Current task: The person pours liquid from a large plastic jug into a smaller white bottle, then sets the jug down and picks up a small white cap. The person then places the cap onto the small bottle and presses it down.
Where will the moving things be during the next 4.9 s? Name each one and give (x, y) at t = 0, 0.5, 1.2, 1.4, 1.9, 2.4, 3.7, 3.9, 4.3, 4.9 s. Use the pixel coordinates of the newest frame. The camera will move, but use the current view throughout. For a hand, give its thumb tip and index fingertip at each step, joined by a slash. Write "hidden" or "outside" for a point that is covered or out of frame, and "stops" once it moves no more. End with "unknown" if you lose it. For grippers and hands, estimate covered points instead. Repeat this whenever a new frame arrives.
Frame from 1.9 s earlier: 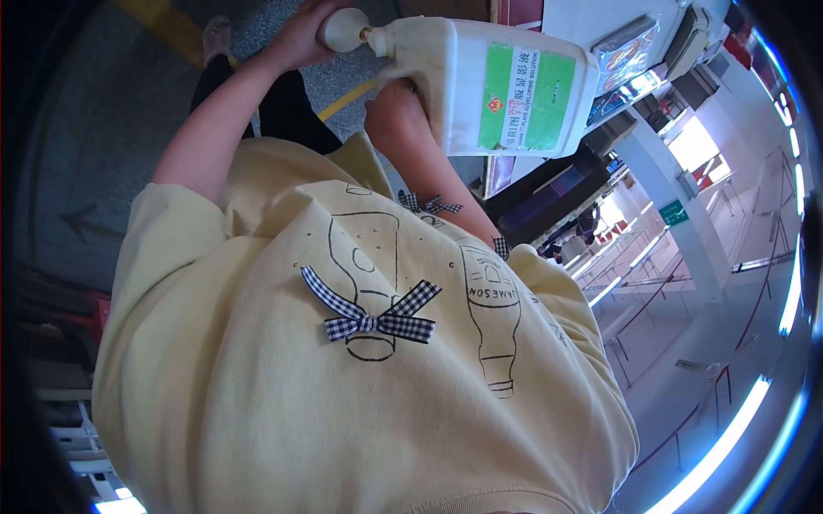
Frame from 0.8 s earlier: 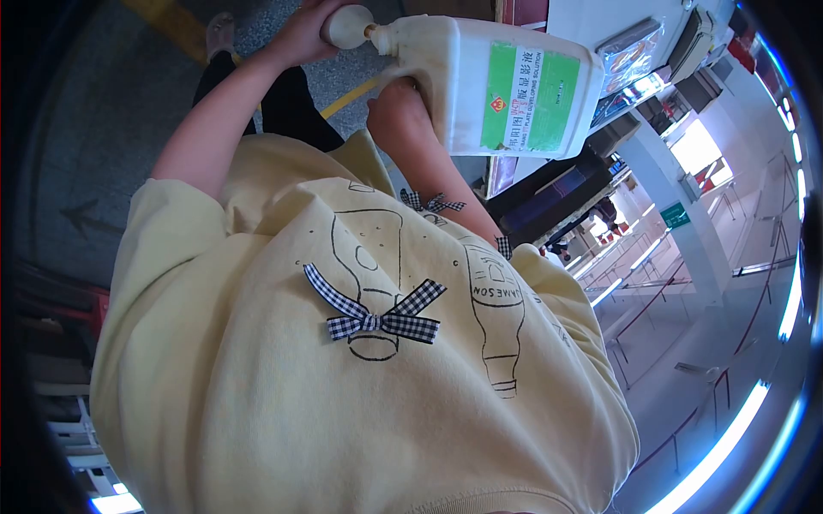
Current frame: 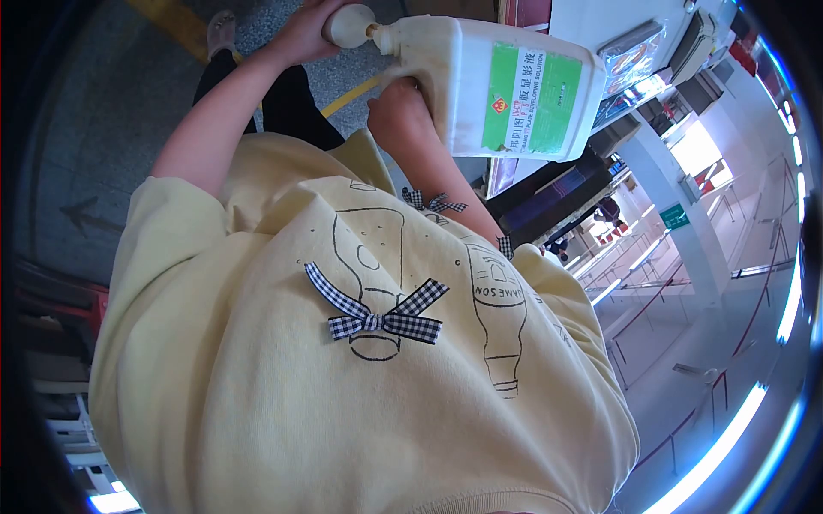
right hand: (364, 113)/(389, 104) (366, 116)/(393, 95) (366, 117)/(393, 96) (366, 117)/(394, 94) (366, 121)/(392, 95) (365, 120)/(391, 94) (362, 115)/(393, 93) (367, 120)/(393, 97) (367, 121)/(392, 99) (362, 117)/(397, 89)

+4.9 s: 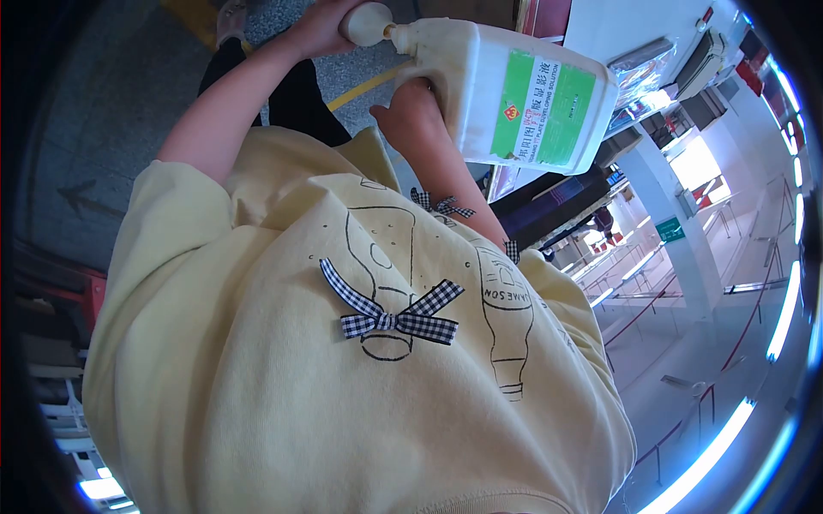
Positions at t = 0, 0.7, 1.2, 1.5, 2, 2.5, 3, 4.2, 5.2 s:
large white plastic jug with green label: (505, 93) (506, 92) (508, 91) (506, 91) (506, 93) (500, 93) (498, 91) (499, 89) (525, 102)
small white bottle: (366, 24) (367, 25) (372, 25) (369, 26) (370, 29) (367, 33) (364, 33) (366, 26) (390, 29)
left hand: (364, 43)/outside (361, 41)/(374, 0) (372, 43)/(383, 0) (367, 44)/outside (368, 49)/(381, 5) (364, 50)/(371, 7) (363, 47)/(371, 8) (365, 42)/outside (372, 51)/(428, 2)
right hand: (370, 116)/(407, 89) (372, 115)/(407, 99) (371, 115)/(407, 94) (376, 114)/(406, 100) (391, 118)/(421, 104) (397, 120)/(421, 113) (398, 115)/(420, 117) (394, 115)/(418, 109) (433, 128)/(454, 127)

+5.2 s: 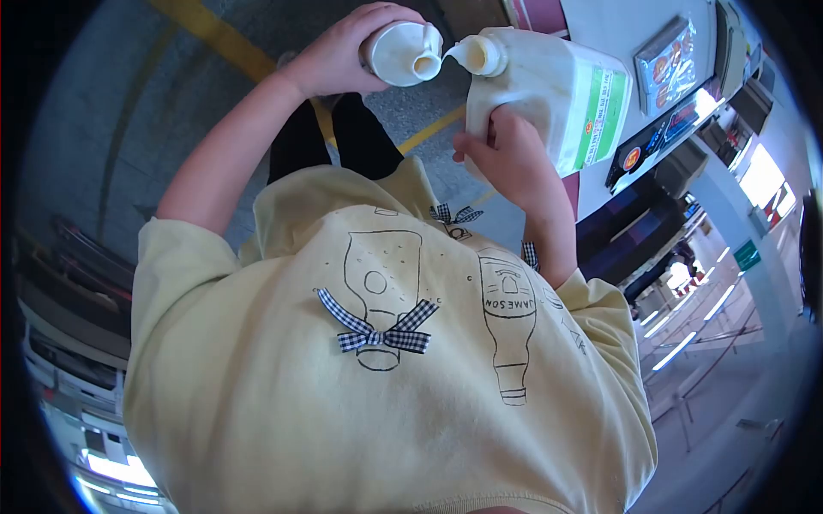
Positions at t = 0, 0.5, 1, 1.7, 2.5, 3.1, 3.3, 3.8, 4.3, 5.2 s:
large white plastic jug with green label: (544, 100) (623, 132) (659, 163) (665, 172) (673, 172) (682, 179) (676, 174) stops
small white bottle: (400, 54) (558, 51) (678, 122) (676, 121) (678, 95) (683, 111) (710, 156) (733, 184) (717, 161) (708, 130)
left hand: (391, 77)/(423, 22) (523, 63)/(598, 37) (649, 146)/(689, 120) (655, 149)/(679, 110) (669, 126)/(671, 83) (659, 141)/(683, 100) (694, 188)/(705, 138) (715, 210)/(729, 164) (704, 177)/(719, 148) (715, 160)/(694, 115)
right hand: (457, 140)/(481, 139) (570, 158)/(567, 143) (629, 185)/(624, 185) (645, 193)/(633, 205) (653, 196)/(641, 208) (669, 200)/(661, 201) (663, 198)/(654, 198) (663, 205)/(649, 217) (663, 210)/(646, 224) (660, 208)/(646, 215)

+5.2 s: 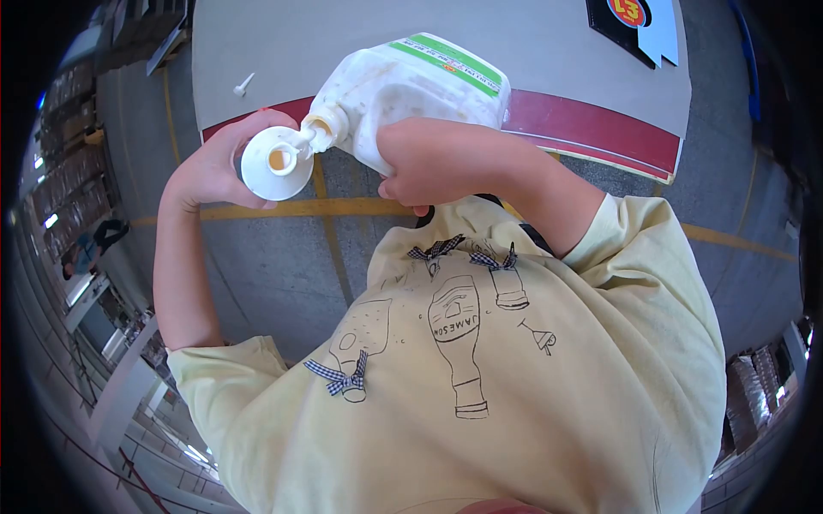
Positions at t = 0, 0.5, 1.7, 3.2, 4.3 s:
large white plastic jug with green label: (417, 98) (413, 94) (412, 93) (407, 98) (342, 180)
small white bottle: (276, 163) (288, 152) (274, 185) (282, 173) (315, 190)
left hand: (266, 207)/(296, 134) (279, 193)/(306, 125) (286, 220)/(289, 137) (278, 214)/(296, 132) (326, 217)/(312, 172)
right hand: (389, 190)/(415, 196) (394, 183)/(420, 185) (391, 182)/(412, 186) (392, 188)/(416, 186) (349, 230)/(367, 233)

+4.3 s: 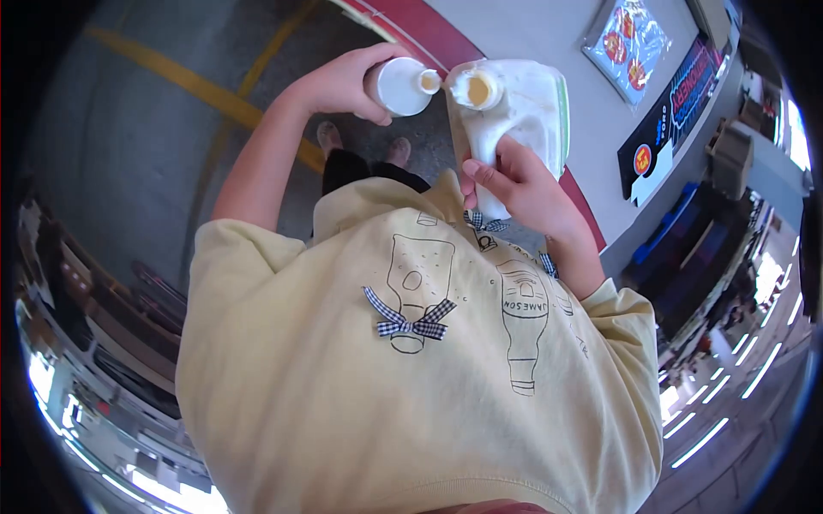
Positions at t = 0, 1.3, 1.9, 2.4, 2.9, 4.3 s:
large white plastic jug with green label: (511, 122) (430, 126) (407, 117) (409, 115) (402, 116) (388, 117)
small white bottle: (400, 86) (362, 110) (355, 107) (355, 110) (353, 112) (357, 116)
left hand: (384, 121)/(413, 67) (353, 134)/(365, 89) (348, 131)/(355, 89) (354, 130)/(356, 90) (353, 132)/(353, 94) (351, 139)/(355, 99)
right hand: (463, 164)/(471, 179) (390, 168)/(414, 176) (373, 160)/(394, 170) (375, 163)/(396, 173) (371, 161)/(392, 172) (365, 160)/(386, 168)

